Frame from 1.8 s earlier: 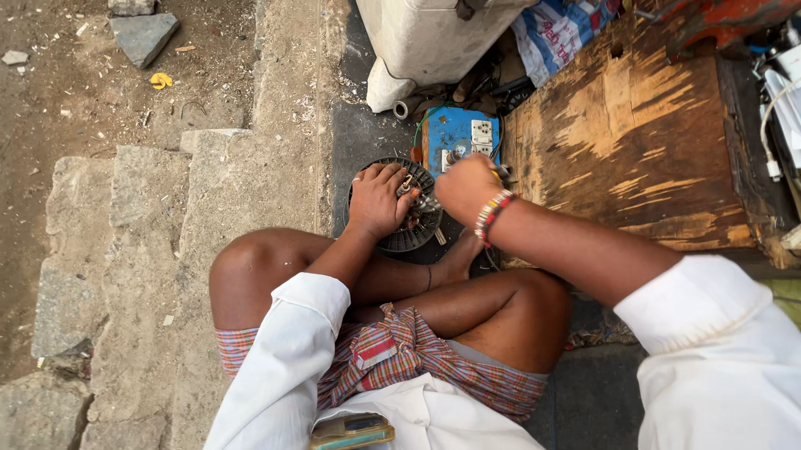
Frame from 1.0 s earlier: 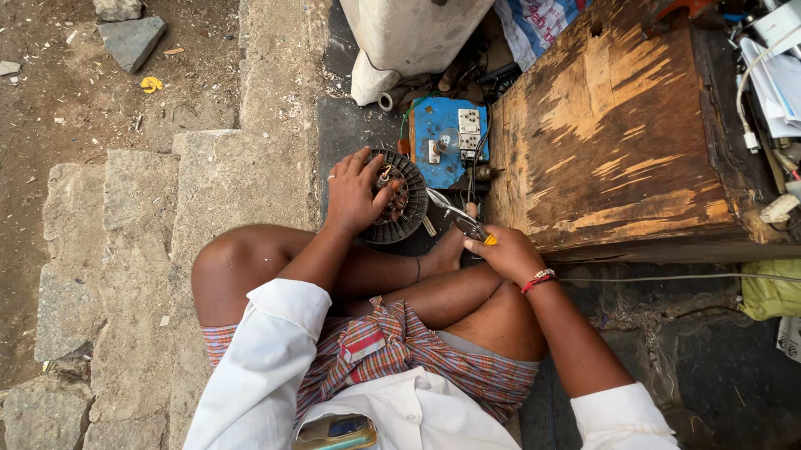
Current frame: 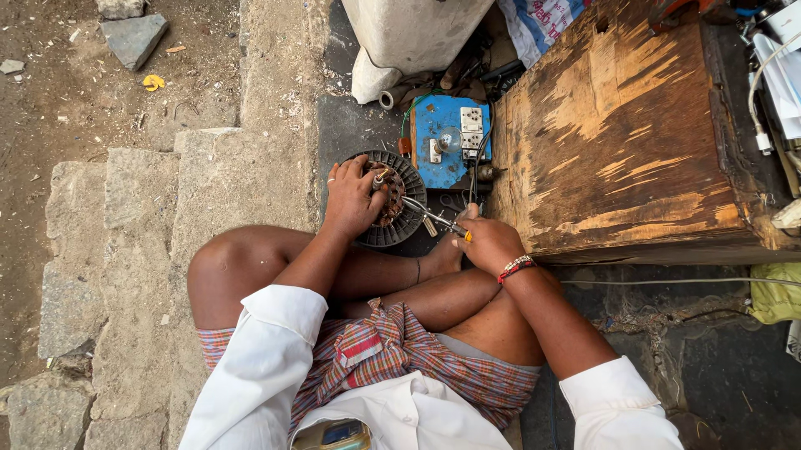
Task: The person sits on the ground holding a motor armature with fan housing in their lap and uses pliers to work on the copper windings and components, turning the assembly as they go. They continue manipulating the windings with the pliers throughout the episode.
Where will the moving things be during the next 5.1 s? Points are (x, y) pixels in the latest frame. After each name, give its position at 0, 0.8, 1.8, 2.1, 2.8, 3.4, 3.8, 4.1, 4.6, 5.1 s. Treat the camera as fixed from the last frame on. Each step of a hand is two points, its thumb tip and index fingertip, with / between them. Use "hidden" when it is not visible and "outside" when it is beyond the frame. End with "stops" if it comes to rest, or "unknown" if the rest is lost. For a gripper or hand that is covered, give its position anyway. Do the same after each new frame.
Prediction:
pliers with red and yellow handles: (454, 228) (453, 224) (455, 220) (453, 222) (453, 220) (454, 227) (452, 225) (454, 228) (455, 227) (467, 216)
left hand: (384, 187)/(381, 168) (384, 188)/(383, 170) (386, 188)/(382, 168) (386, 187)/(383, 168) (386, 186)/(386, 165) (385, 186)/(384, 166) (385, 188)/(385, 167) (386, 188)/(387, 168) (389, 187)/(389, 166) (402, 185)/(390, 156)
right hand: (455, 243)/(460, 228) (455, 239)/(459, 224) (450, 237)/(455, 222) (451, 236)/(456, 220) (449, 238)/(461, 230) (464, 251)/(460, 241) (458, 243)/(461, 229) (457, 247)/(463, 243) (454, 245)/(455, 237) (482, 226)/(495, 218)

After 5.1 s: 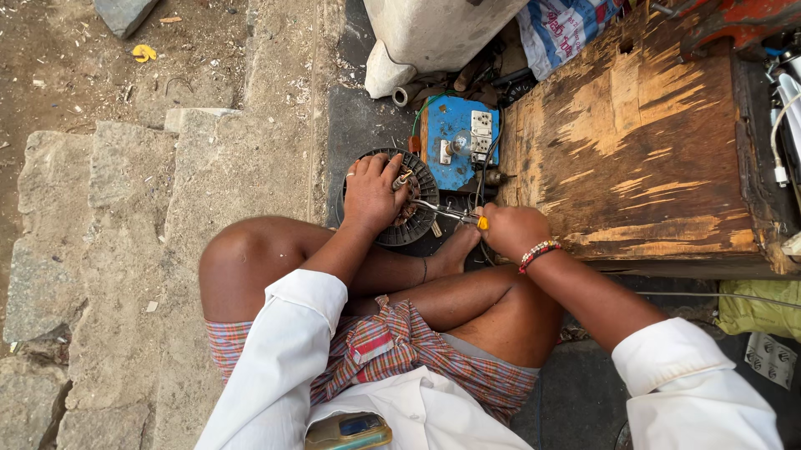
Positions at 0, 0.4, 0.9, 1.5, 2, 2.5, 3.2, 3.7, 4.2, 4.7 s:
pliers with red and yellow handles: (468, 219) (470, 200) (466, 218) (466, 217) (466, 218) (466, 217) (418, 179) (469, 205) (461, 216) (461, 217)
right hand: (483, 230)/(495, 222) (504, 196)/(506, 192) (458, 232)/(472, 223) (474, 226)/(486, 217) (468, 230)/(481, 223) (473, 227)/(480, 220) (441, 177)/(439, 159) (484, 212)/(495, 205) (456, 230)/(470, 216) (454, 230)/(464, 216)

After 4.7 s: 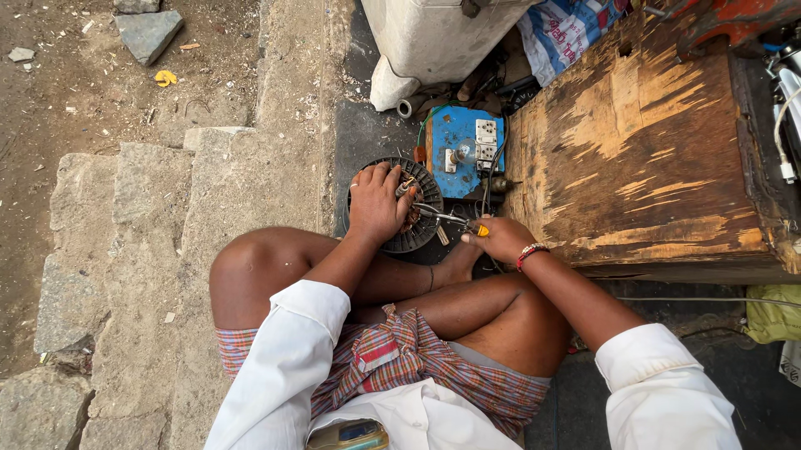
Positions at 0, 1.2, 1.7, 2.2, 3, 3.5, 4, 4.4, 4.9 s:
pliers with red and yellow handles: (469, 225) (471, 199) (464, 151) (483, 215) (472, 220) (468, 198) (450, 161) (448, 197) (424, 180)
left hand: (413, 188)/(394, 164) (421, 187)/(403, 162) (429, 184)/(418, 162) (428, 185)/(413, 167) (415, 190)/(404, 169) (425, 187)/(413, 162) (424, 183)/(422, 159) (427, 203)/(419, 163) (418, 195)/(422, 163)
right hand: (463, 238)/(473, 224) (497, 196)/(498, 193) (452, 198)/(452, 177) (484, 230)/(498, 216) (469, 238)/(478, 223) (495, 196)/(493, 189) (462, 203)/(459, 189) (479, 197)/(486, 190) (456, 190)/(460, 183)

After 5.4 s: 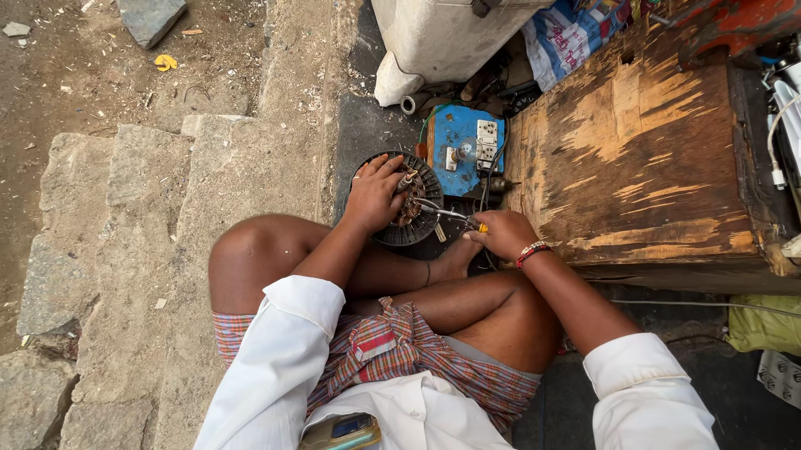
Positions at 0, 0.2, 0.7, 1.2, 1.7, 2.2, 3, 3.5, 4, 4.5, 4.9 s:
left hand: (407, 193)/(405, 170) (404, 193)/(403, 171) (395, 197)/(402, 171) (394, 196)/(401, 172) (391, 199)/(399, 171) (385, 203)/(396, 175) (388, 201)/(398, 175) (394, 199)/(403, 171) (403, 198)/(412, 172) stops
right hand: (467, 238)/(477, 223) (460, 237)/(472, 227) (461, 234)/(469, 219) (467, 243)/(464, 222) (457, 245)/(462, 240) (454, 247)/(460, 230) (459, 244)/(463, 225) (464, 239)/(472, 226) (474, 247)/(482, 240) (487, 250)/(481, 233) (489, 241)/(480, 223)

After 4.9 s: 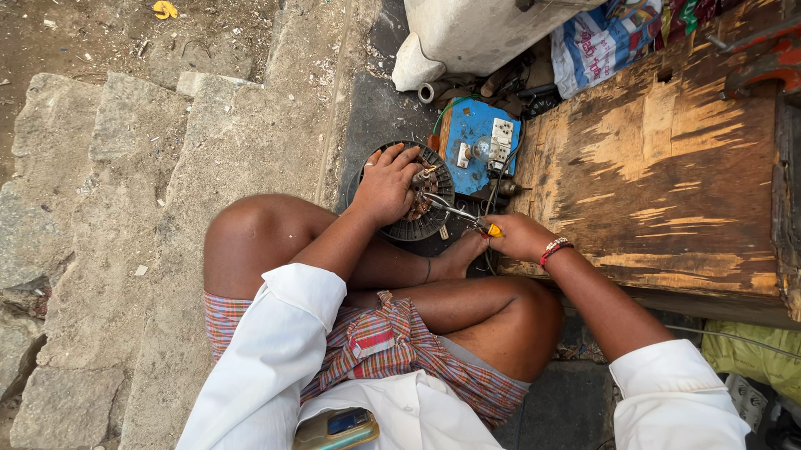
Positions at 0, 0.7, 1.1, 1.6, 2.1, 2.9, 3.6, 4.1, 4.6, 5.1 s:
pliers with red and yellow handles: (479, 224) (474, 227) (466, 229) (458, 234) (474, 224) (429, 161) (405, 170) (452, 189) (470, 224) (456, 231)
motor armature with round black fan housing: (408, 190) (406, 191) (404, 193) (401, 194) (404, 193) (394, 210) (415, 185) (411, 186) (405, 187) (401, 187)
left hand: (408, 191)/(420, 166) (406, 192)/(419, 167) (402, 189)/(415, 168) (397, 193)/(411, 172) (415, 190)/(416, 166) (434, 183)/(430, 154) (433, 190)/(422, 153) (417, 201)/(425, 150) (415, 206)/(421, 153) (406, 204)/(412, 155)
right hand: (488, 242)/(481, 224) (470, 241)/(474, 224) (462, 244)/(467, 235) (449, 247)/(466, 241) (473, 235)/(488, 228) (449, 179)/(453, 175) (428, 198)/(428, 189) (475, 189)/(464, 176) (462, 237)/(473, 227) (453, 233)/(454, 243)

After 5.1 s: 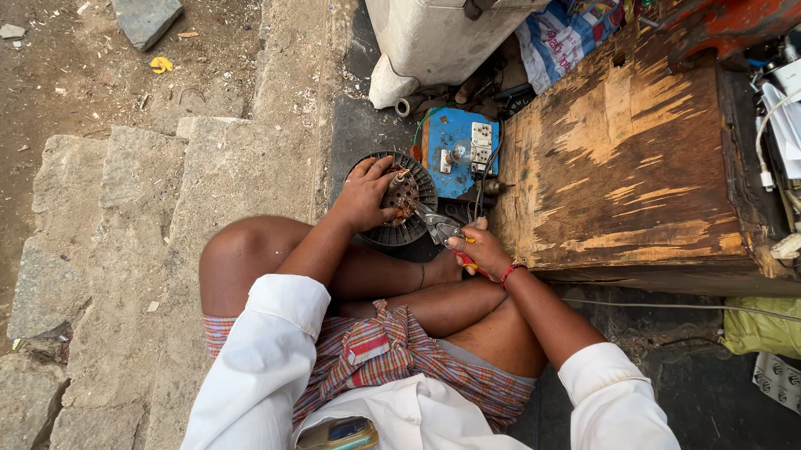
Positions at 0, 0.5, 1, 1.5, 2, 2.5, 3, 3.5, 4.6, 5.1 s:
pliers with red and yellow handles: (451, 235) (446, 241) (430, 252) (450, 242) (463, 225) (466, 213) (464, 221) (461, 214) (460, 224) (461, 224)
right hand: (448, 237)/(451, 247) (447, 239)/(451, 254) (431, 252)/(430, 266) (449, 256)/(457, 250) (473, 236)/(468, 222) (481, 226)/(477, 215) (462, 234)/(465, 229) (459, 228)/(470, 218) (469, 251)/(460, 232) (468, 245)/(461, 231)

